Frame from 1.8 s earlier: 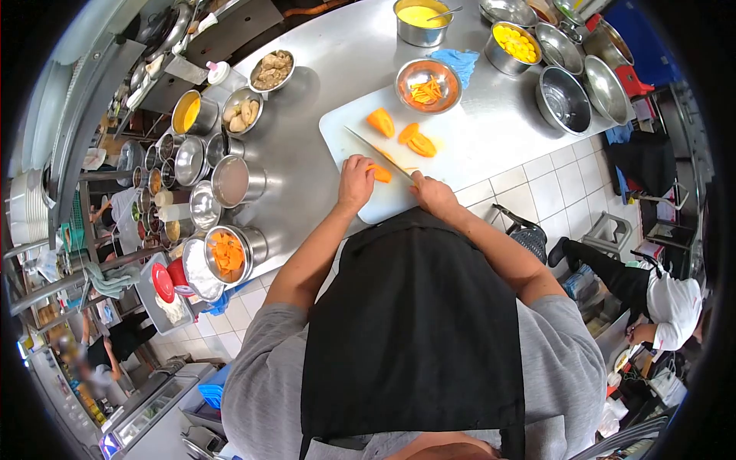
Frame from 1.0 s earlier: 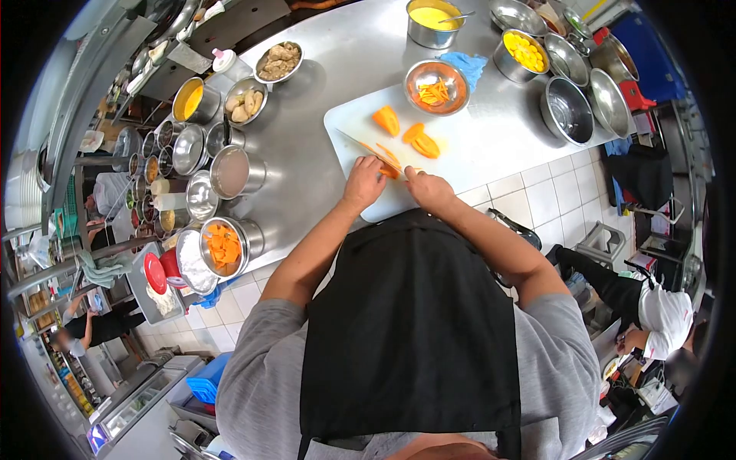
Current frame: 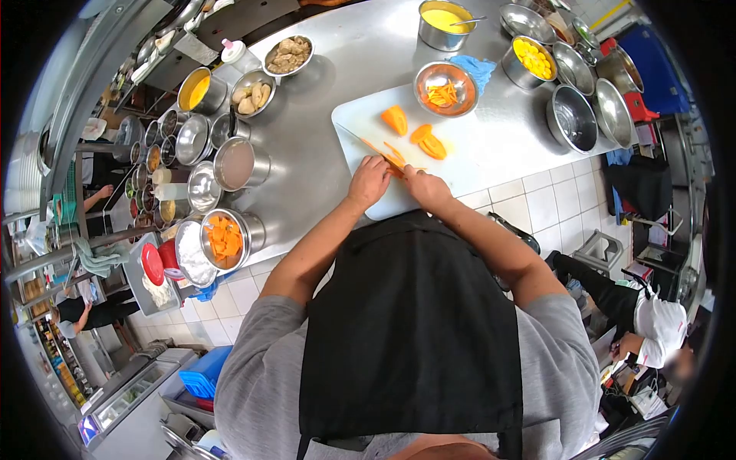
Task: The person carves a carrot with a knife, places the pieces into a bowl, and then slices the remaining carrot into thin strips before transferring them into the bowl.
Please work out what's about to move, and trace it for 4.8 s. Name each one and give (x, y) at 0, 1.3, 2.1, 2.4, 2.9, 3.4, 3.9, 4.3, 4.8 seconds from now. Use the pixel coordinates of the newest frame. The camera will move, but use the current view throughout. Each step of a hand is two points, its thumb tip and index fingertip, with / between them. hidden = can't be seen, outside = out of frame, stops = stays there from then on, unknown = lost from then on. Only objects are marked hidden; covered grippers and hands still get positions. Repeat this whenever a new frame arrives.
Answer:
yellow-handled chef's knife: (383, 158) (383, 159) (378, 157) (390, 149) (390, 175) (402, 162) (395, 156) (402, 161) (404, 160)
bunch of carrot slices and strips: (394, 167) (392, 164) (391, 156) (396, 158) (400, 152) (403, 146) stops
stack of carrot slices: (421, 133) (421, 133) (421, 133) (421, 133) (427, 131) (383, 156) (394, 171) stops
left hand: (388, 176)/(387, 168) (386, 174)/(385, 172) (386, 171)/(385, 170) (387, 163)/(384, 161) (422, 133)/(424, 129) (390, 151)/(389, 147) (390, 183)/(391, 171) (395, 180)/(397, 168) (396, 181)/(398, 168)
right hand: (408, 183)/(414, 177) (405, 188)/(412, 181) (399, 182)/(406, 174) (409, 182)/(418, 175) (412, 203)/(413, 189) (423, 190)/(428, 182) (416, 188)/(421, 178) (425, 196)/(434, 187) (425, 188)/(432, 180)

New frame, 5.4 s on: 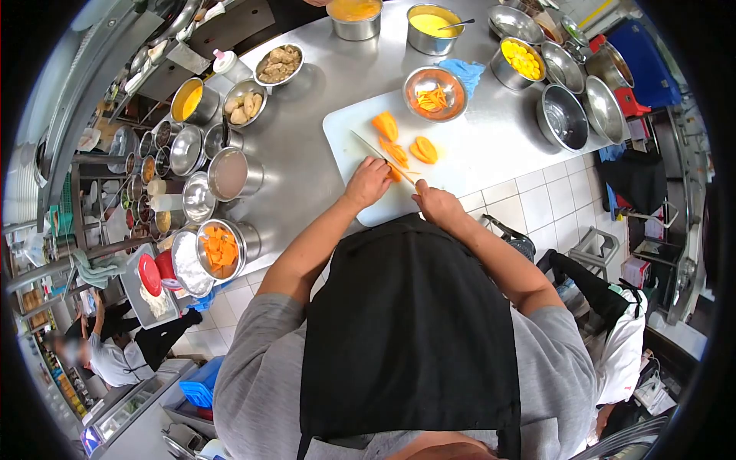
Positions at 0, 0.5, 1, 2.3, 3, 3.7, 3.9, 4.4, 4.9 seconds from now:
yellow-handled chef's knife: (392, 166) (386, 161) (386, 162) (379, 162) (379, 165) (383, 170) (381, 169) (382, 154) (391, 165)
left hand: (388, 182)/(389, 172) (390, 181)/(387, 171) (390, 181)/(387, 171) (386, 181)/(385, 174) (383, 180)/(383, 175) (381, 178)/(382, 173) (381, 180)/(381, 175) (377, 171)/(377, 166) (421, 149)/(431, 142)
right hand: (414, 198)/(424, 191) (408, 191)/(416, 184) (405, 189)/(413, 180) (401, 191)/(409, 183) (399, 191)/(406, 184) (403, 197)/(411, 190) (402, 198)/(410, 191) (403, 188)/(412, 180) (409, 192)/(416, 183)

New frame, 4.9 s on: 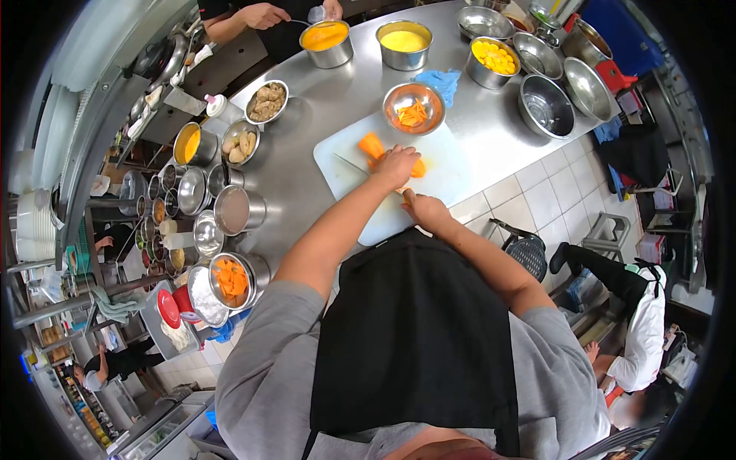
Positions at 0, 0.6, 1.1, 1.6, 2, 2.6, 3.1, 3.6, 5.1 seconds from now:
stack of carrot slices: (416, 167) (415, 168) (417, 170) (363, 188) (373, 200) (380, 198) stops
left hand: (409, 164)/(418, 156) (410, 172)/(409, 156) (411, 176)/(413, 162) (358, 190)/(362, 175) (367, 204)/(367, 187) (373, 205)/(375, 196) (373, 203)/(378, 195) (374, 204)/(377, 196) (369, 204)/(373, 201)

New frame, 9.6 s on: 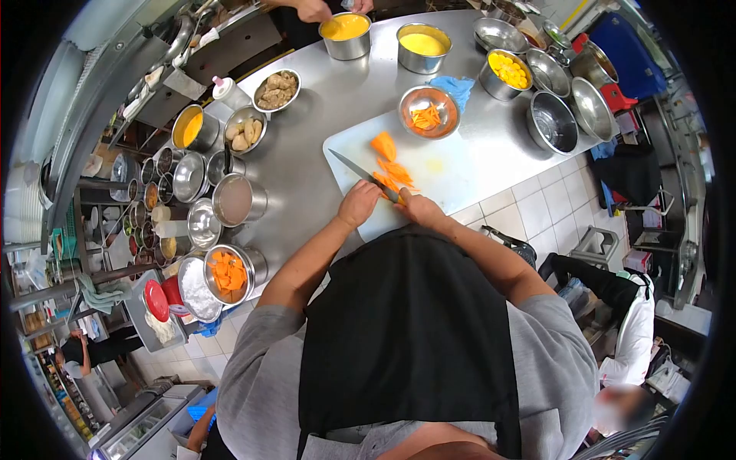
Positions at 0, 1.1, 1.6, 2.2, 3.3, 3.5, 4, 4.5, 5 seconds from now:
yellow-handled chef's knife: (377, 183) (401, 175) (409, 170) (424, 189) (432, 193) (428, 192) (466, 140) (474, 197) (469, 200)
thick carrot chunk: (384, 145) (384, 136) (378, 194) stops
bunch of carrot slices and strips: (396, 172) (405, 165) (414, 169) (417, 173) (409, 165) (401, 158) (428, 117) stops
left hand: (378, 198)/(379, 193) (376, 144)/(380, 123) (381, 198)/(380, 168) (398, 188)/(417, 157) (411, 161)/(397, 148) (402, 158)/(391, 145) (422, 108)/(419, 100) (419, 189)/(406, 168) (420, 193)/(403, 174)
right hand: (396, 207)/(405, 197) (419, 195)/(427, 187) (433, 201)/(437, 186) (453, 220)/(452, 203) (443, 206)/(436, 202) (439, 207)/(430, 203) (479, 170)/(473, 163) (495, 219)/(491, 213) (495, 217)/(492, 209)

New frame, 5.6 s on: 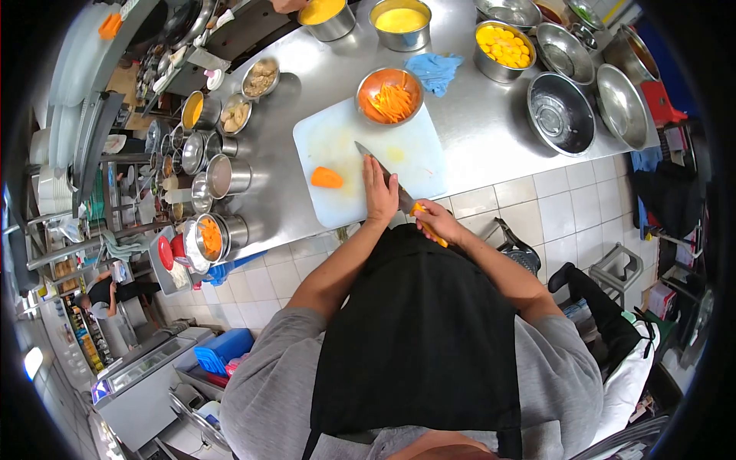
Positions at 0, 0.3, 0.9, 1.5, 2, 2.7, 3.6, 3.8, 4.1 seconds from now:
yellow-handled chef's knife: (403, 198) (395, 184) (420, 139) (394, 178) (364, 169) (372, 182) (376, 188) (371, 181) (359, 167)
thick carrot chunk: (327, 178) (327, 178) (327, 178) (333, 169) (337, 159) stops
left hand: (394, 177)/(372, 158) (394, 160)/(366, 137) (342, 127)/(336, 110) (341, 179)/(336, 152) (346, 165)/(336, 148) stops
right hand: (416, 212)/(412, 212) (407, 199)/(402, 198) (436, 181)/(441, 169) (402, 208)/(411, 201) (381, 195)/(387, 186) (389, 208)/(396, 201) (393, 215)/(402, 211) (389, 210)/(398, 205) (373, 190)/(380, 186)

